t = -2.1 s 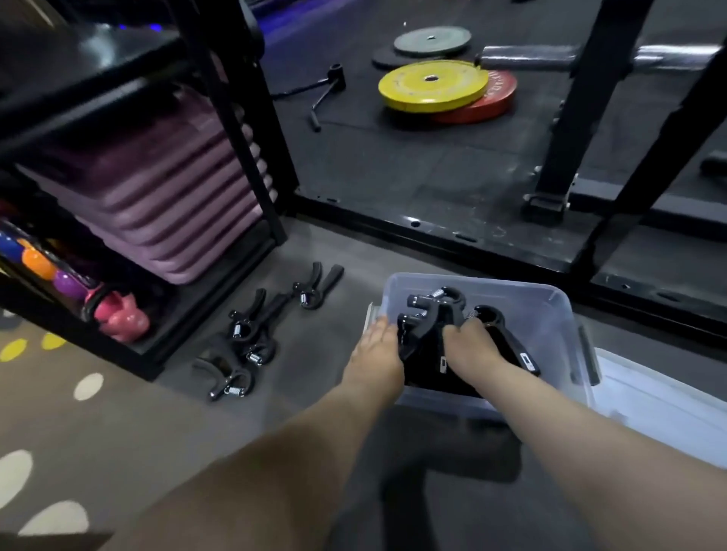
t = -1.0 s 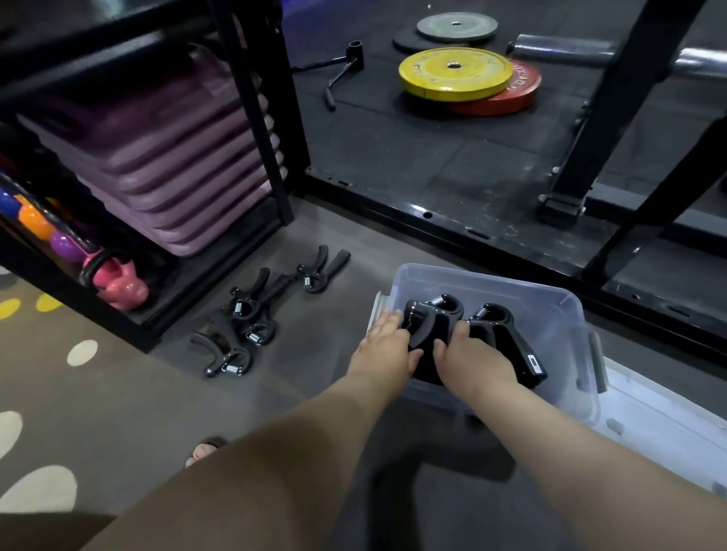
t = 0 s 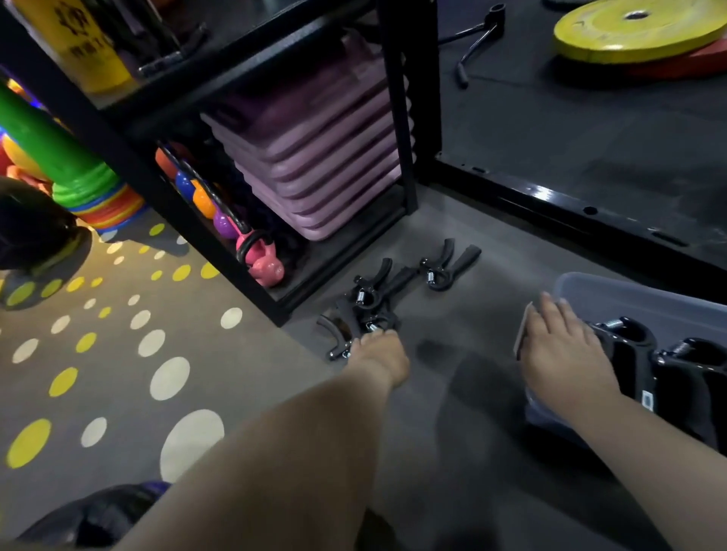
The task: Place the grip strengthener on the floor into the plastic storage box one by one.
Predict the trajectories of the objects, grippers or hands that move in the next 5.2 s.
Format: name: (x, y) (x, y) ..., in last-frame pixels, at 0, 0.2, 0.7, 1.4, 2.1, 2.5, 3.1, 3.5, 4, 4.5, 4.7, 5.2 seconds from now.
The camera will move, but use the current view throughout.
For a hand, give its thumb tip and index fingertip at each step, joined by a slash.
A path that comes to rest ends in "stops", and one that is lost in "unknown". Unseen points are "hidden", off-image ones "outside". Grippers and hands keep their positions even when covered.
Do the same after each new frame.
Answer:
black grip strengthener: (340, 334) (336, 325) (381, 360) (411, 362) (497, 288) (600, 320) (708, 382) (698, 384) (688, 382) (687, 380) (691, 380) (715, 389)
left hand: (396, 351)/(389, 338) (372, 340)/(367, 332) (364, 349)/(359, 353) (400, 376)/(387, 362) (510, 307)/(534, 326) (555, 343)/(564, 351) (562, 344)/(561, 303) (547, 348)/(556, 306) (552, 348)/(556, 308) (550, 351)/(555, 306) (550, 350)/(553, 306) (542, 346)/(531, 312)
right hand: (539, 338)/(537, 306) (533, 336)/(538, 305) (530, 340)/(540, 309) (534, 338)/(541, 304) (522, 327)/(522, 328) (662, 352)/(656, 337) outside outside outside outside outside (662, 347)/(676, 323)

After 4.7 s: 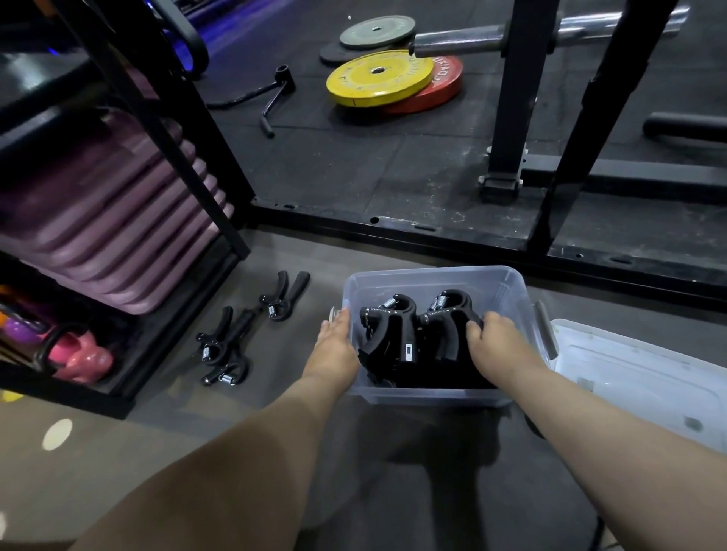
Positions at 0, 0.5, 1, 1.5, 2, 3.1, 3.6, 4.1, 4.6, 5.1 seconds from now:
black grip strengthener: (222, 339) (222, 339) (222, 339) (222, 339) (223, 331) (215, 328) (273, 302) (294, 300) (441, 249) (504, 302)
left hand: (347, 340)/(343, 306) (340, 340)/(331, 316) (341, 367)/(324, 331) (279, 355)/(271, 351) (227, 357)/(225, 353) (226, 342)/(221, 335) (233, 279)/(239, 269) (255, 269)/(265, 279) (336, 311)/(337, 292) (341, 324)/(343, 294)
right hand: (473, 320)/(480, 332) (404, 311)/(413, 290) (320, 311)/(326, 283) (322, 317)/(333, 289) (329, 330)/(344, 308) (329, 331)/(346, 311) (327, 321)/(331, 289) (300, 326)/(308, 290) (437, 271)/(447, 278) (506, 309)/(510, 312)

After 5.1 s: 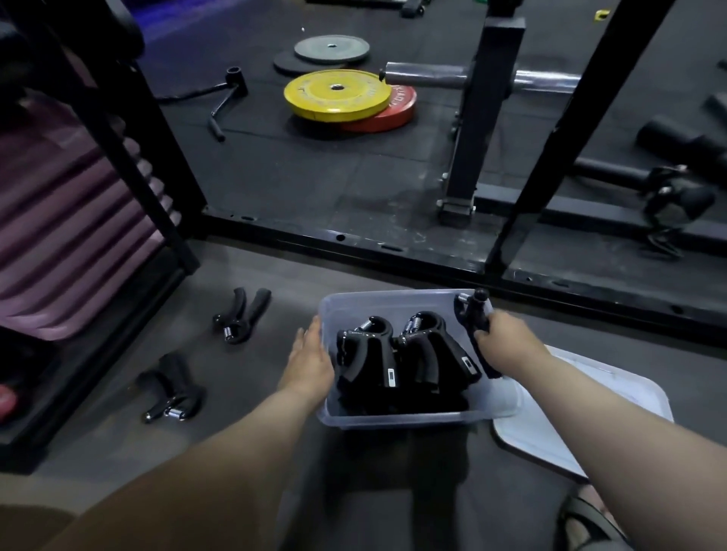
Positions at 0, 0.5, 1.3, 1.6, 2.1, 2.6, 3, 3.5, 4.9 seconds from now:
black grip strengthener: (477, 324) (470, 342) (467, 364) (464, 365) (466, 365) hidden hidden hidden hidden
left hand: (316, 349)/(317, 316) (318, 342)/(316, 317) (318, 339)/(315, 318) (318, 340)/(316, 319) (317, 346)/(317, 322) (307, 354)/(307, 327) (308, 376)/(301, 337) (252, 363)/(236, 344) (245, 336)/(240, 312)
right hand: (482, 332)/(485, 334) (476, 344)/(475, 342) (459, 331)/(463, 358) (458, 331)/(464, 359) (461, 321)/(463, 348) (380, 315)/(385, 322) (299, 336)/(302, 308) (298, 340)/(306, 308) (305, 349)/(313, 319)

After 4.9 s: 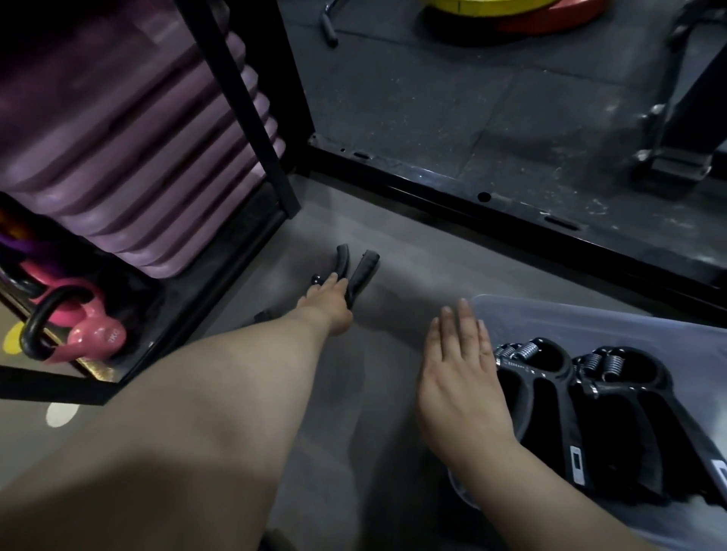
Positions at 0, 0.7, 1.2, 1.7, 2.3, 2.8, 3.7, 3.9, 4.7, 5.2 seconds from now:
black grip strengthener: (348, 278) (351, 307) (377, 350) (373, 349) (408, 362) (609, 432) outside outside outside (722, 447)
left hand: (348, 312)/(343, 278) (352, 329)/(343, 306) (355, 362)/(349, 338) (363, 362)/(345, 353) (396, 354)/(406, 374) (560, 415)/(568, 434) (464, 381)/(479, 334) (469, 383)/(481, 333) (475, 385)/(478, 335) (472, 391)/(478, 337)
right hand: (438, 372)/(448, 323) (427, 354)/(443, 316) (427, 360)/(439, 319) (440, 373)/(444, 333) (445, 380)/(443, 353) (544, 397)/(514, 395) outside outside outside (718, 457)/(692, 442)

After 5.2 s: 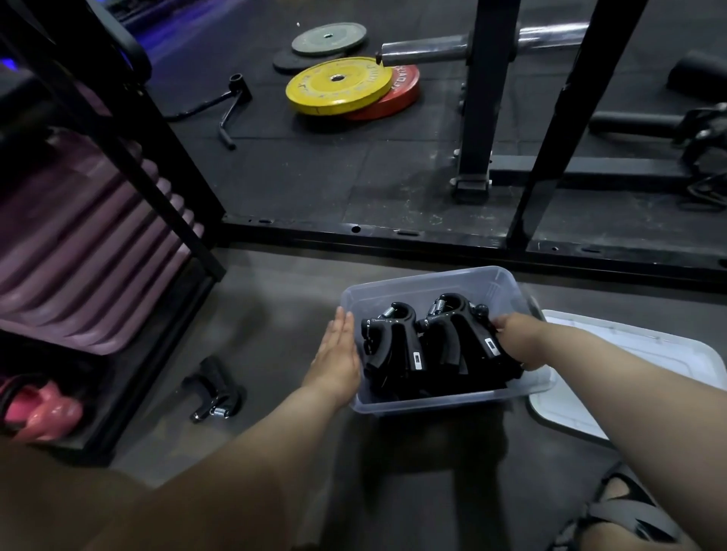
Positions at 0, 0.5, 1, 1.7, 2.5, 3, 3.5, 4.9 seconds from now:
black grip strengthener: (212, 392) (212, 392) (212, 392) (212, 392) (209, 386) (253, 393) (251, 395) (286, 359)
left hand: (352, 345)/(350, 311) (349, 346)/(350, 311) (349, 341)/(339, 311) (318, 351)/(308, 337) (231, 411)/(210, 396) (231, 400)/(226, 393) (239, 419)/(234, 398) (275, 352)/(277, 364)
right hand: (498, 337)/(492, 337) (488, 322)/(473, 311) (445, 305)/(449, 292) (326, 327)/(326, 299) (342, 342)/(337, 317) (339, 339)/(337, 317) (338, 340)/(334, 315) (335, 350)/(323, 321)

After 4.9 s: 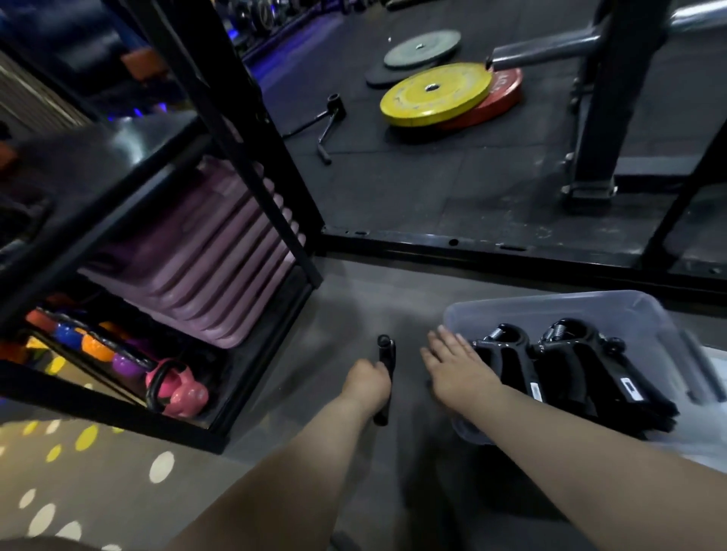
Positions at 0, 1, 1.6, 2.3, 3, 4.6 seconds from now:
black grip strengthener: (385, 373) (516, 308) (669, 324) (642, 362) (634, 368) (636, 373)
left hand: (377, 366)/(377, 377) (488, 332)/(494, 315) (460, 364)/(463, 331) (452, 365)/(466, 337) (453, 371)/(461, 337) (451, 373)/(457, 336)
right hand: (437, 370)/(423, 338) (509, 303)/(504, 294) (683, 328)/(676, 335) (660, 375)/(653, 375) (672, 395)/(661, 404) (658, 396)/(654, 391)

